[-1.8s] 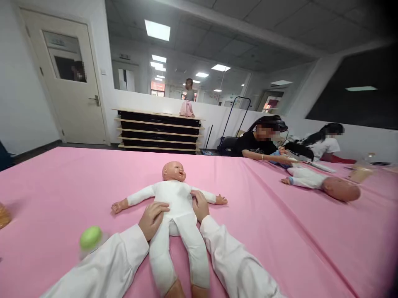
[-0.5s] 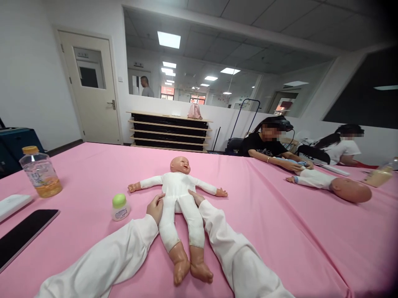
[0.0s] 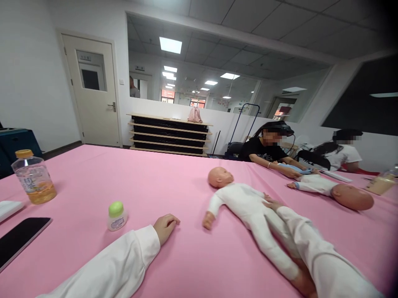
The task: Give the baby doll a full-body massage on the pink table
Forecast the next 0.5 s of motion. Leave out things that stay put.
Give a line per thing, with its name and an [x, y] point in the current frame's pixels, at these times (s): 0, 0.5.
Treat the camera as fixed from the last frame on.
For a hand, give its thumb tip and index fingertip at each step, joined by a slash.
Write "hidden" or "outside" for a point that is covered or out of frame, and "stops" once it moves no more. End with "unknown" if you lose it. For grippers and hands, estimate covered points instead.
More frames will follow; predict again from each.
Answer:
baby doll in white bodysuit: [221, 206] [278, 214]

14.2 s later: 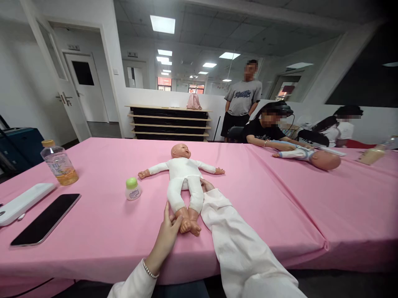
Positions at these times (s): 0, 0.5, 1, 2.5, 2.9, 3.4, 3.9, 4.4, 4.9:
small bottle with green cap: [133, 190] [133, 190] [133, 190] [133, 190] [133, 190] [133, 190] [133, 190] [133, 190] [161, 188]
left hand: [182, 212]/[168, 200] [179, 217]/[170, 201] [163, 187]/[164, 181] [169, 192]/[174, 186] [168, 193]/[170, 195] [170, 192]/[173, 188] [169, 191]/[173, 188] [155, 189]/[159, 179] unknown

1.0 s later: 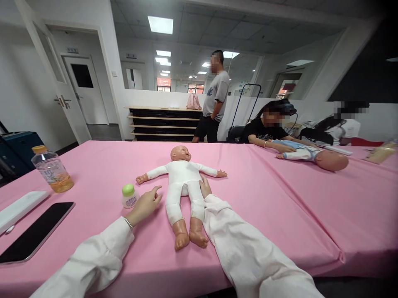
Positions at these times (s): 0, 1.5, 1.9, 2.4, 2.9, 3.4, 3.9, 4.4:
small bottle with green cap: [129, 196] [129, 196] [129, 196] [129, 196] [129, 196] [129, 196] [158, 195] [191, 193]
left hand: [161, 194]/[162, 187] [168, 198]/[173, 192] [167, 200]/[168, 202] [168, 199]/[171, 194] [168, 198]/[172, 194] [152, 197]/[156, 186] unknown
right hand: [198, 176]/[199, 173] [199, 186]/[201, 182] [199, 188]/[202, 185] [199, 179]/[197, 177] [202, 179]/[197, 180] [200, 183]/[203, 180] [198, 188]/[189, 188] [193, 190]/[189, 190]

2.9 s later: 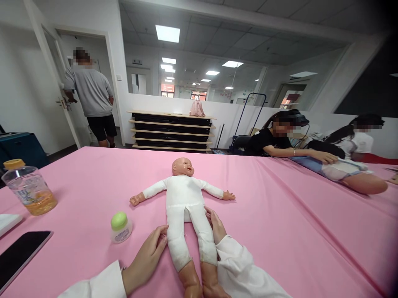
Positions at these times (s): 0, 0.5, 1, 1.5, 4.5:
small bottle with green cap: [121, 228] [121, 228] [157, 229] [198, 231] [123, 230]
left hand: [167, 235]/[173, 227] [147, 234]/[153, 222] unknown
right hand: [210, 208]/[204, 206] [208, 213]/[211, 207] [208, 227]/[195, 224] [201, 227]/[195, 223] [183, 160]/[181, 161]

